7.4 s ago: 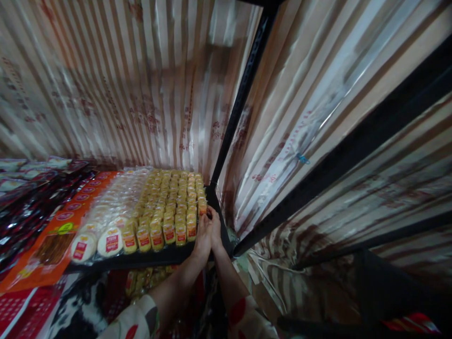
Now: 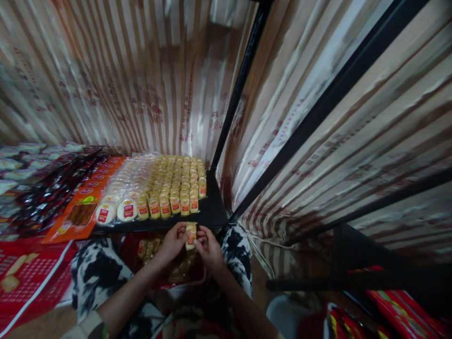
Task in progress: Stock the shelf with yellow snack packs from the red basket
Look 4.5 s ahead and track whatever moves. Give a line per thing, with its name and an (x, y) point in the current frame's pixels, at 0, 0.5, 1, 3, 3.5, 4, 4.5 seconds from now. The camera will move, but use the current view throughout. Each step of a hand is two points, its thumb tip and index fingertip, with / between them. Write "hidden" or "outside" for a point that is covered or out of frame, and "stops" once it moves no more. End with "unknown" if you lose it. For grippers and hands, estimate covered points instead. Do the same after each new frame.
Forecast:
yellow snack pack with red label: (191, 236) (207, 203) (205, 194) stops
left hand: (192, 232)/(191, 227) (202, 215)/(203, 207) (207, 209)/(208, 202) unknown
right hand: (196, 241)/(197, 230) (210, 207)/(211, 200) (207, 197)/(208, 191) (184, 253)/(181, 244) (189, 254)/(184, 251) (190, 250)/(187, 240) (199, 246)/(199, 237)

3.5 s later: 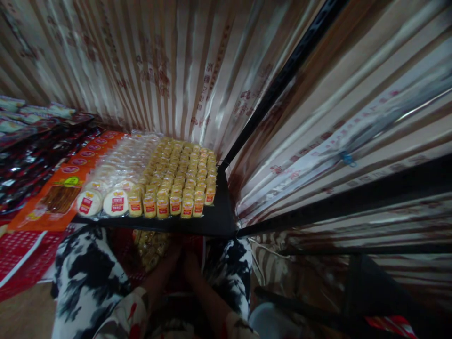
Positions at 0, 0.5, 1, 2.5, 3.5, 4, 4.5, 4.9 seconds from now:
yellow snack pack with red label: hidden hidden (194, 248) (209, 203) stops
right hand: (182, 254)/(177, 249) (184, 254)/(183, 242) (197, 259)/(197, 247) (213, 210)/(213, 201) (190, 251)/(185, 248) (166, 278)/(163, 273) (171, 270)/(169, 269) (188, 266)/(184, 255)

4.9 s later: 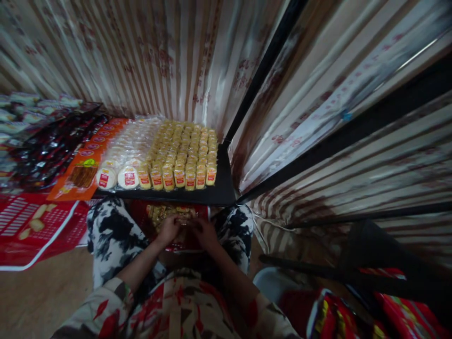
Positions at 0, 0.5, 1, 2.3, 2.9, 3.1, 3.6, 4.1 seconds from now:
yellow snack pack with red label: (185, 220) (199, 219) (204, 219) (213, 205) (214, 184) (213, 181) stops
left hand: (177, 223)/(183, 219) (186, 221)/(191, 216) (195, 220)/(196, 214) (199, 211)/(206, 204) (205, 207)/(213, 201) (207, 207)/(214, 199) (205, 206)/(213, 196) (202, 204)/(211, 189)
right hand: (196, 231)/(192, 222) (209, 221)/(207, 213) (215, 211)/(211, 213) (214, 209)/(213, 203) (214, 188)/(216, 182) (214, 185)/(217, 179) (213, 186)/(215, 177) (212, 185)/(216, 182)

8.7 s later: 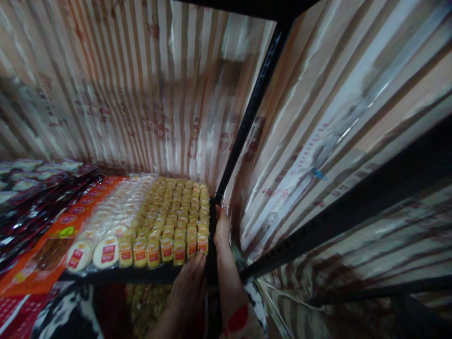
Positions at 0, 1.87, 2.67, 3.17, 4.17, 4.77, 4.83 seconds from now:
yellow snack pack with red label: hidden hidden (182, 312) (201, 284) (212, 198) (218, 185) (218, 186)
left hand: (200, 278)/(205, 258) (171, 328)/(176, 326) (177, 321)/(178, 302) (195, 296)/(194, 280) (209, 197)/(209, 190) (215, 186)/(219, 179) (215, 187)/(219, 181)
right hand: (225, 209)/(215, 205) (176, 319)/(172, 302) (192, 307)/(190, 298) (201, 291)/(201, 278) (221, 210)/(223, 202) (226, 196)/(222, 192) (225, 195)/(220, 191)

